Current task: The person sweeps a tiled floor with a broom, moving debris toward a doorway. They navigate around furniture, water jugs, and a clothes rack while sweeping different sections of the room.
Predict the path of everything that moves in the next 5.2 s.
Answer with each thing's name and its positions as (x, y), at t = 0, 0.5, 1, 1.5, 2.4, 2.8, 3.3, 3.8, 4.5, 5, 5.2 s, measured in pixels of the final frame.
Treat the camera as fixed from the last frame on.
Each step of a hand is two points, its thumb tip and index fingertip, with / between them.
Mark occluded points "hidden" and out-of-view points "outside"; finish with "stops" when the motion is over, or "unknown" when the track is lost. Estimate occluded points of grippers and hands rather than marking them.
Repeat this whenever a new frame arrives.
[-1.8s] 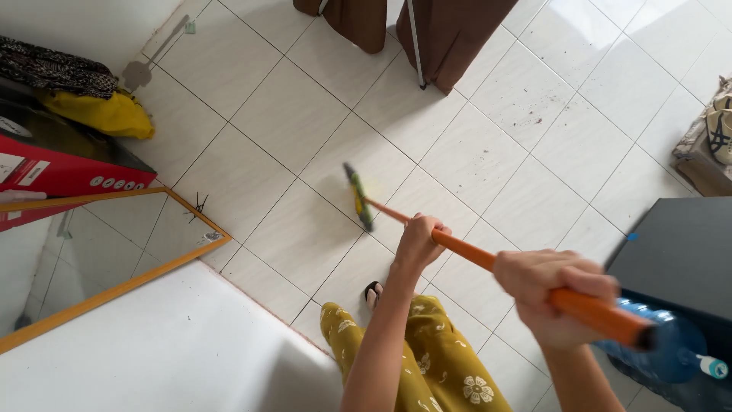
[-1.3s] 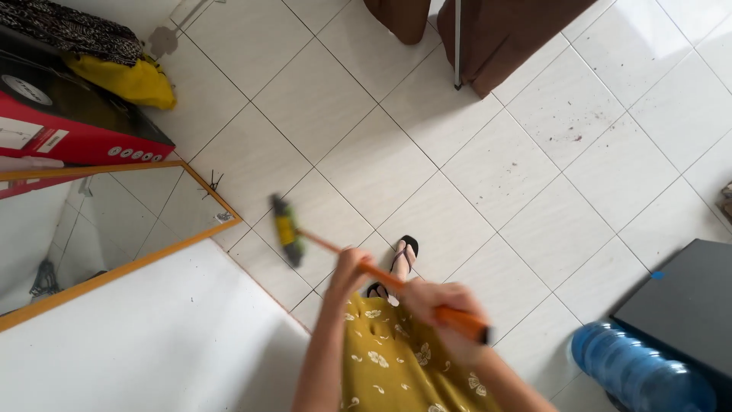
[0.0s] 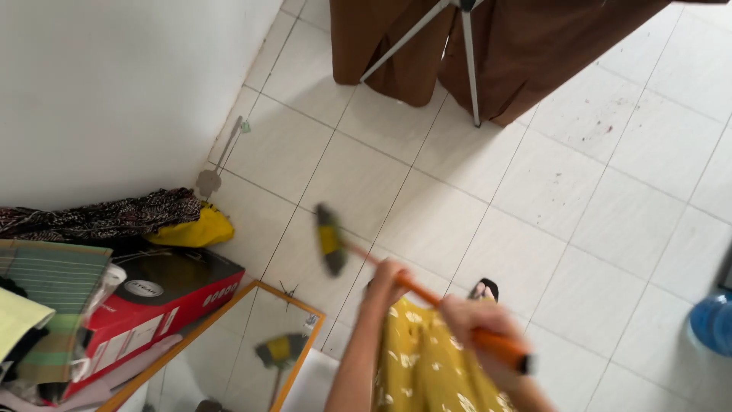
broom with orange handle: (409, 285) (343, 254) (365, 205) (361, 159) (457, 183) (507, 193) (563, 218) (702, 200) outside outside outside
left hand: (410, 282)/(398, 283) (348, 258)/(347, 262) (369, 222)/(364, 227) (375, 189)/(366, 192) (429, 191)/(430, 196) (470, 200)/(466, 206) (504, 222)/(501, 228) (614, 218)/(599, 219) (706, 215)/(703, 221) outside outside
right hand: (457, 328)/(470, 349) (393, 267)/(407, 293) (449, 191)/(442, 239) (346, 137)/(343, 181) (584, 268)/(536, 262) (617, 251)/(575, 251) outside/(715, 281) outside outside outside outside

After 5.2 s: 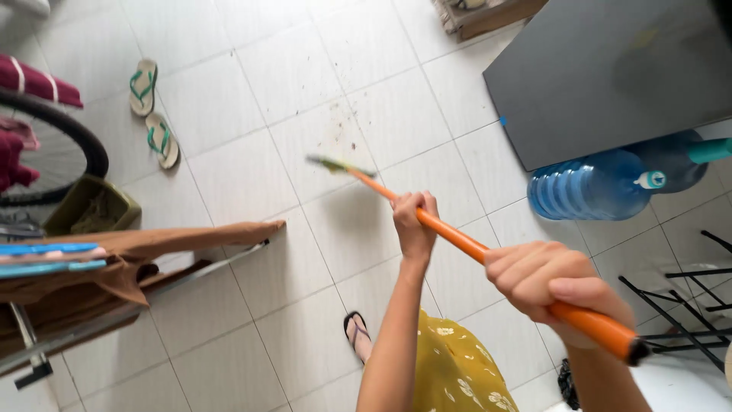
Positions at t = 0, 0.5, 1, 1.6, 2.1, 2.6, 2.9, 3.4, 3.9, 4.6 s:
broom with orange handle: (435, 224) (418, 212) (425, 196) (511, 256) (466, 219) (662, 292) (623, 233) outside outside outside
left hand: (424, 195)/(418, 217) (423, 210)/(413, 221) (424, 193)/(412, 211) (505, 259)/(484, 272) (449, 206)/(437, 218) (614, 286)/(599, 293) (567, 221)/(561, 231) (705, 323)/(681, 314) outside outside
right hand: (545, 287)/(558, 311) (477, 236)/(486, 270) (519, 204)/(512, 253) (639, 311)/(684, 350) (580, 284)/(561, 319) outside outside outside outside outside

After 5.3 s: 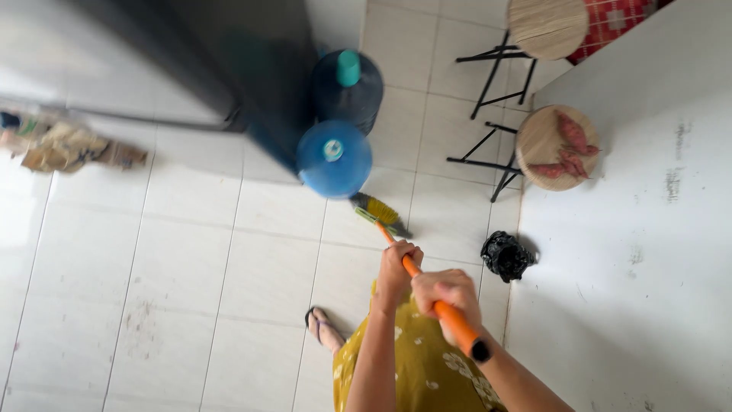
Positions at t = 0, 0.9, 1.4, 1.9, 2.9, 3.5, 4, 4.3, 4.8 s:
broom with orange handle: (409, 264) (226, 309) (179, 250) (82, 223) outside outside outside outside outside
left hand: (411, 260)/(400, 263) (270, 283)/(269, 290) (244, 223)/(252, 237) (153, 204)/(164, 219) (38, 179)/(50, 190) outside (18, 309)/(36, 301) outside outside
right hand: (426, 287)/(437, 317) (211, 344)/(224, 372) (61, 254)/(90, 294) outside outside outside outside outside outside

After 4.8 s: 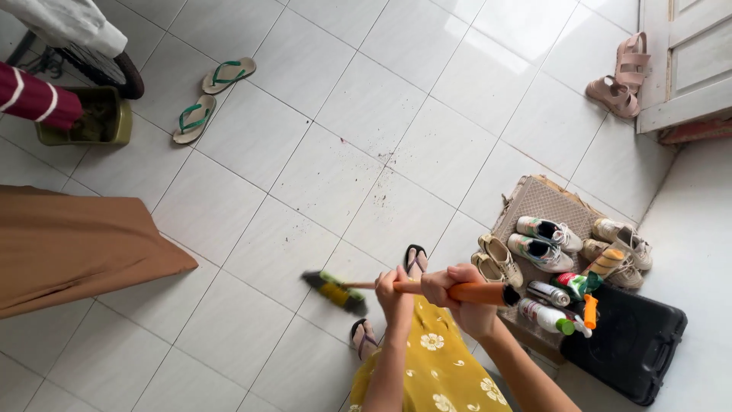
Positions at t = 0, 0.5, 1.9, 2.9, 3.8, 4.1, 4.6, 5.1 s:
broom with orange handle: (407, 287) (515, 171) (351, 191) (285, 207) (204, 250) (217, 210) (249, 154) (285, 50)
left hand: (401, 268)/(406, 280) (497, 173)/(499, 191) (367, 174)/(363, 196) (310, 208)/(310, 225) (244, 256)/(247, 263) (261, 210)/(258, 223) (271, 179)/(274, 183) (305, 103)/(306, 104)
right hand: (459, 261)/(464, 303) (701, 114)/(676, 162) (351, 186)/(376, 224) (262, 163)/(308, 207) (158, 207)/(186, 221) (145, 202)/(184, 217) (253, 84)/(267, 114) outside

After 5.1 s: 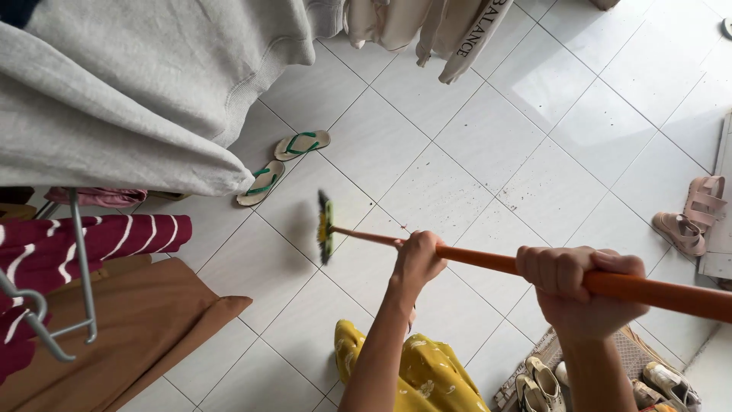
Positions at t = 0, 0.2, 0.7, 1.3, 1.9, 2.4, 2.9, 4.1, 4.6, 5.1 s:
broom with orange handle: (451, 254) (360, 273) (326, 243) (358, 238) (355, 255) (396, 283) (596, 242) (564, 195) (529, 124) (459, 102)
left hand: (425, 257)/(430, 264) (346, 282)/(348, 286) (327, 246)/(332, 252) (368, 241)/(367, 250) (358, 251)/(346, 257) (375, 275)/(374, 285) (548, 234)/(532, 248) (536, 190)/(525, 205) (509, 139)/(488, 150) (423, 132)/(423, 139)
right hand: (594, 262)/(577, 294) (451, 255)/(447, 287) (393, 245)/(381, 273) (393, 261)/(381, 294) (391, 289)/(381, 323) (480, 293)/(474, 323) outside outside/(695, 243) (713, 138)/(647, 164) (604, 63)/(573, 89)

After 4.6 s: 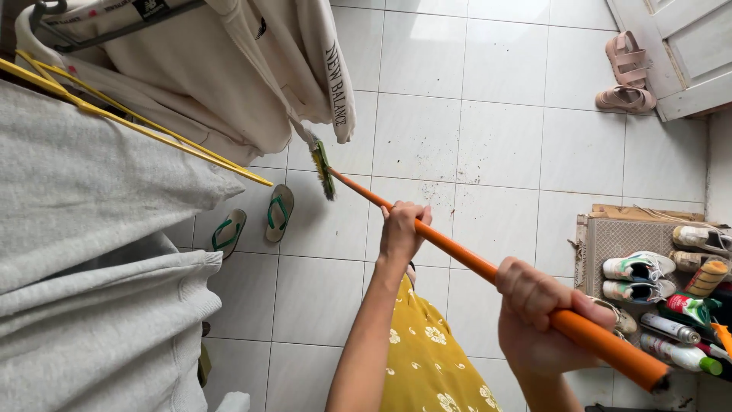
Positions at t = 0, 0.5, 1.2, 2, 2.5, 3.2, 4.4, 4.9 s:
broom with orange handle: (432, 236) (364, 226) (328, 250) (368, 239) (354, 251) (276, 209) (549, 218) (632, 156)
left hand: (427, 209)/(417, 229) (354, 234)/(359, 244) (332, 250)/(336, 262) (381, 235)/(370, 247) (365, 246)/(353, 260) (287, 205)/(272, 214) (504, 223)/(505, 238) (572, 152)/(571, 173)
right hand: (587, 301)/(549, 325) (455, 184)/(446, 218) (387, 207)/(387, 236) (412, 257)/(430, 295) (385, 284)/(399, 319) (295, 225)/(307, 253) outside outside

